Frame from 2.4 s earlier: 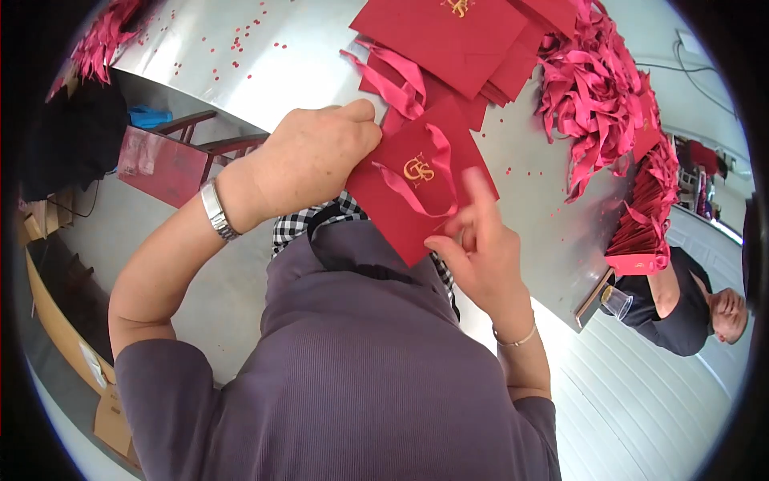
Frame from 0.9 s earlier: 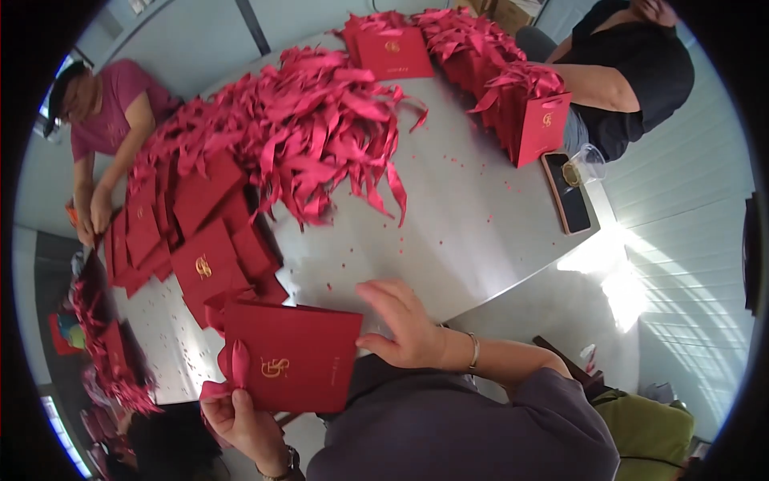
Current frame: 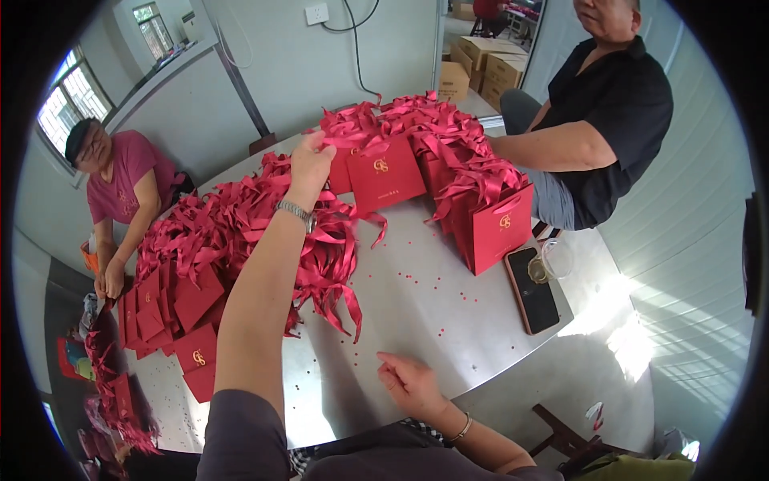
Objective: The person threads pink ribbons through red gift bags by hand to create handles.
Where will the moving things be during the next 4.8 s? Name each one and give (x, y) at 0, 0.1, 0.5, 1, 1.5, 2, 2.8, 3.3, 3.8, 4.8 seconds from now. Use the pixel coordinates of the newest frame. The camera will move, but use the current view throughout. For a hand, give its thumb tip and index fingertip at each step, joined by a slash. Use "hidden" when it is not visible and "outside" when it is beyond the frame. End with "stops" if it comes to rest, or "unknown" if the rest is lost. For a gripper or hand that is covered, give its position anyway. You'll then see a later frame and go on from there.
red gift bag with gold logo: (199, 356) (199, 356) (199, 356) (199, 356) (199, 356) (199, 356) (231, 395) (260, 425) (264, 432) (255, 445)
pink ribbon: hidden hidden hidden hidden hidden (354, 309) (278, 369) (287, 375) (287, 375) (269, 387)
left hand: (332, 148)/(328, 136) (338, 174)/(334, 159) (324, 276)/(323, 261) (397, 224)/(381, 215) (388, 219)/(367, 213) (189, 348)/(180, 332) (222, 366)/(205, 354) (263, 404)/(256, 390) (264, 408)/(260, 392) (260, 419)/(267, 416)
right hand: (381, 374)/(380, 356) (383, 373)/(381, 356) (382, 375)/(378, 362) (383, 373)/(380, 360) (386, 374)/(383, 363) (377, 361)/(363, 350) (282, 405)/(280, 400) (271, 402)/(277, 402) (268, 402)/(282, 402) (272, 426)/(279, 423)

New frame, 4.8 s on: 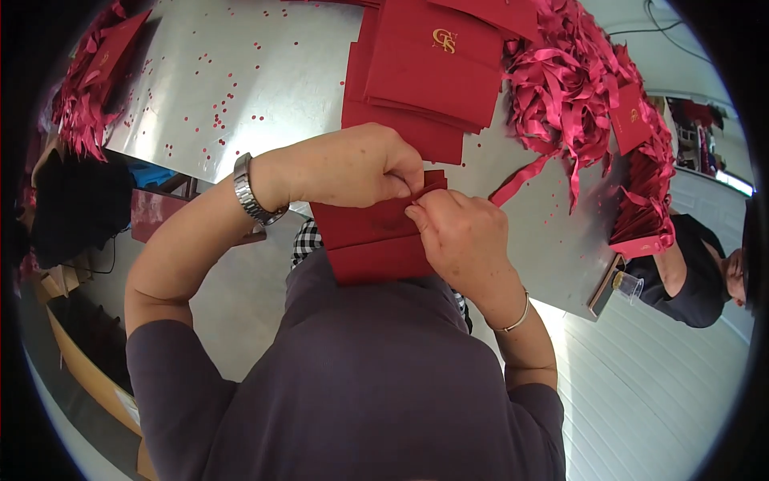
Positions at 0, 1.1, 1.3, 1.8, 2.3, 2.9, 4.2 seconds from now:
red gift bag with gold logo: (375, 231) (390, 232) (390, 234) (384, 237) (405, 245) (400, 244) (406, 241)
pink ribbon: (514, 183) (440, 210) (440, 209) (450, 210) (463, 212) (468, 211) (465, 202)
left hand: (400, 190)/(409, 192) (335, 199)/(332, 186) (331, 199)/(325, 189) (328, 207)/(330, 199) (383, 202)/(379, 193) (374, 205)/(380, 198) (377, 186)/(388, 181)
right hand: (409, 212)/(434, 218) (517, 271)/(523, 260) (533, 278)/(541, 264) (565, 260)/(565, 251) (408, 236)/(410, 217) (398, 215)/(412, 216) (382, 217)/(410, 200)

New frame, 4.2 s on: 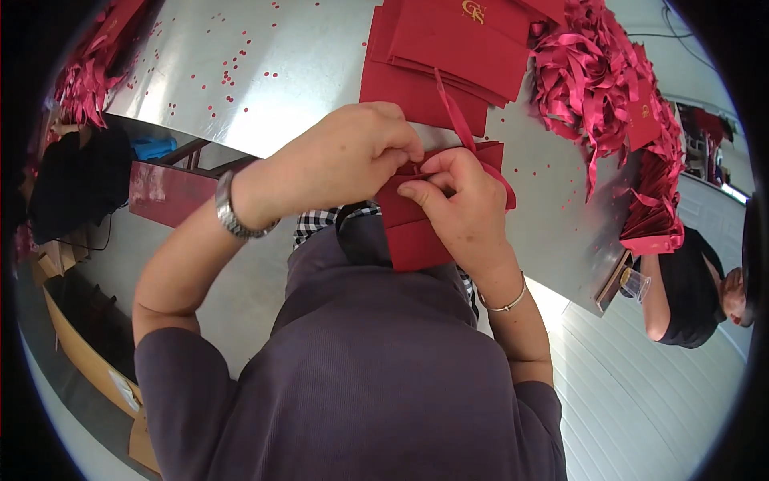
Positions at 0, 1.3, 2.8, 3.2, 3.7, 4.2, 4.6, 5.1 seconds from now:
red gift bag with gold logo: (427, 210) (438, 196) (438, 206) (522, 218) (444, 180) (422, 203) (409, 214) (412, 218)
pink ribbon: (490, 174) (446, 167) (410, 99) (512, 85) (469, 84) (476, 118) (456, 128) (461, 132)
pink ribbon: hidden hidden hidden (596, 169) (554, 171) (556, 170) (546, 174) (544, 175)
left hand: (396, 151)/(409, 148) (373, 38)/(388, 25) (435, 158)/(434, 137) (461, 149)/(472, 134) (419, 146)/(434, 125) (430, 153)/(427, 127) (411, 172)/(416, 157) (412, 174)/(420, 154)
right hand: (399, 186)/(429, 170) (434, 241)/(499, 187) (536, 132)/(544, 122) (604, 200)/(607, 194) (466, 186)/(473, 179) (464, 163)/(468, 165) (443, 182)/(450, 185) (446, 177)/(454, 183)

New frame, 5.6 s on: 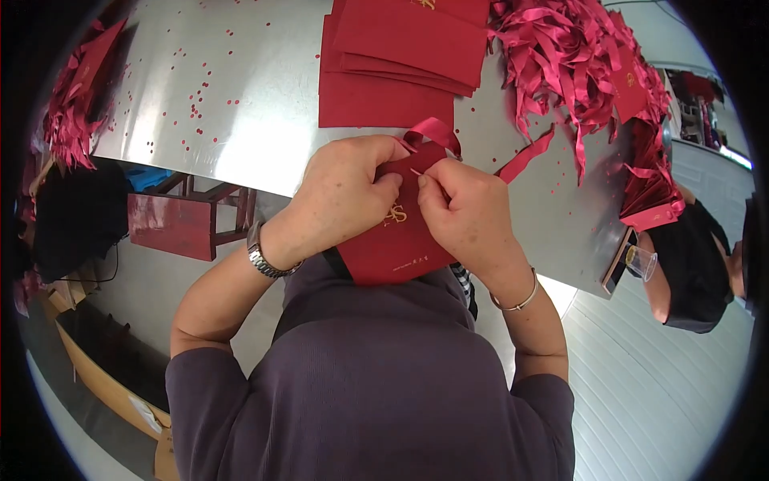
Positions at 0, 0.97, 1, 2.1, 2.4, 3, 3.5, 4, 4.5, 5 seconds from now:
red gift bag with gold logo: (394, 222) (380, 225) (381, 225) (402, 217) (394, 226) (395, 226) (419, 212) (402, 223) stops
pink ribbon: (434, 130) (429, 132) (430, 132) (435, 126) (428, 139) (445, 156) (490, 143) (478, 144) (469, 133) (464, 129)
pink ribbon: (524, 158) (519, 160) (520, 159) (450, 209) (481, 232) (523, 255) (471, 181) (454, 183) (446, 167) (421, 140)
left hand: (386, 178)/(395, 162) (394, 165)/(404, 159) (394, 166)/(402, 160) (347, 197)/(347, 171) (333, 197)/(324, 185) (346, 193)/(347, 182) (378, 186)/(383, 167) (367, 190)/(371, 180) (365, 189)/(376, 170) (368, 188)/(379, 164)
right hand: (423, 180)/(437, 190) (403, 192)/(426, 192) (403, 195)/(427, 193) (488, 278)/(486, 228) (503, 338)/(519, 271) (526, 278)/(536, 264) (419, 224)/(417, 209) (400, 211)/(404, 201) (395, 193)/(396, 185) (392, 184)/(395, 173)

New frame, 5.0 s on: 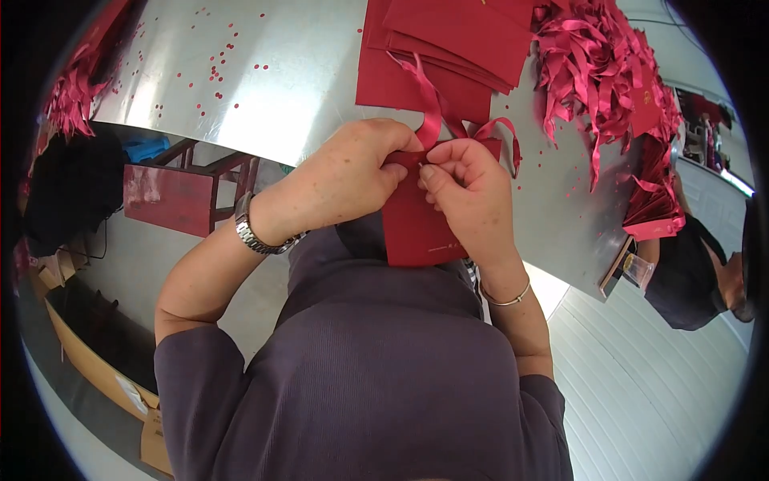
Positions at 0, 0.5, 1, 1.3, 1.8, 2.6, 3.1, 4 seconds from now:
pink ribbon: (501, 125) (506, 123) (506, 124) (515, 135) (505, 128) (512, 124) (513, 136) (494, 112)
pink ribbon: (457, 130) (452, 115) (447, 111) (458, 118) (448, 112) (458, 123) (465, 135) (447, 203)
left hand: (398, 171)/(412, 148) (399, 172)/(413, 158) (398, 166)/(405, 154) (399, 161)/(405, 150) (401, 162)/(407, 151) (406, 160)/(416, 154) (400, 165)/(405, 161) (382, 146)/(385, 141)
right hand: (423, 171)/(426, 160) (428, 169)/(433, 148) (424, 172)/(431, 150) (426, 184)/(442, 149) (422, 172)/(431, 144) (417, 180)/(435, 165) (417, 196)/(437, 170) (432, 218)/(509, 163)

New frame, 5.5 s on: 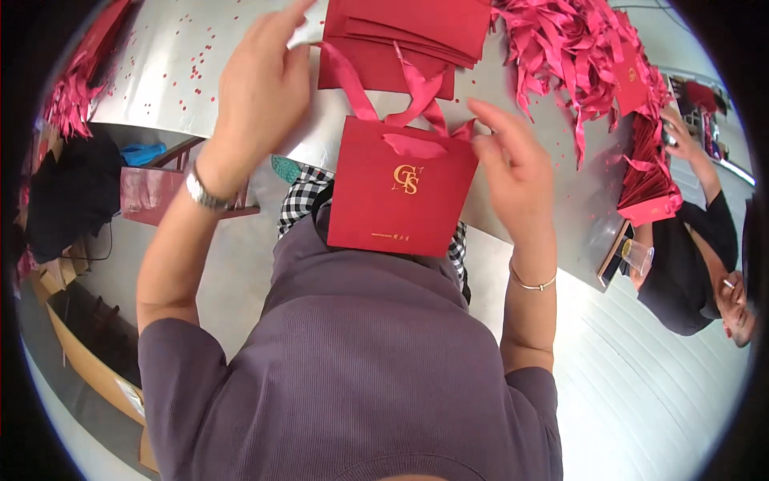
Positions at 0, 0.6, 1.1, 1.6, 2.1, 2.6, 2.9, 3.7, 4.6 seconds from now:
red gift bag with gold logo: (400, 186) (399, 198) (382, 187) (543, 99) (614, 76) (624, 88) stops
pink ribbon: (437, 118) (439, 97) hidden hidden hidden hidden hidden hidden hidden
pink ribbon: (415, 146) (414, 145) (401, 162) (626, 111) hidden hidden hidden hidden hidden
flat red gift bag with gold logo: (415, 18) (415, 18) (415, 18) (415, 18) (415, 18) (415, 18) (415, 18) (415, 18) (409, 77)
left hand: (314, 50)/(325, 22) (390, 145)/(396, 124) (375, 156)/(368, 150) (471, 127)/(476, 65) (420, 143)/(440, 115) (436, 143)/(461, 116) (439, 153)/(460, 126) (436, 147)/(460, 117) (408, 151)/(417, 102)
right hand: (469, 146)/(460, 120) (436, 110)/(443, 117) (497, 153)/(536, 128) (624, 169)/(623, 161) (671, 105)/(675, 99) (684, 236)/(662, 82) (553, 291)/(527, 67) (534, 117)/(505, 33) (492, 145)/(499, 137)

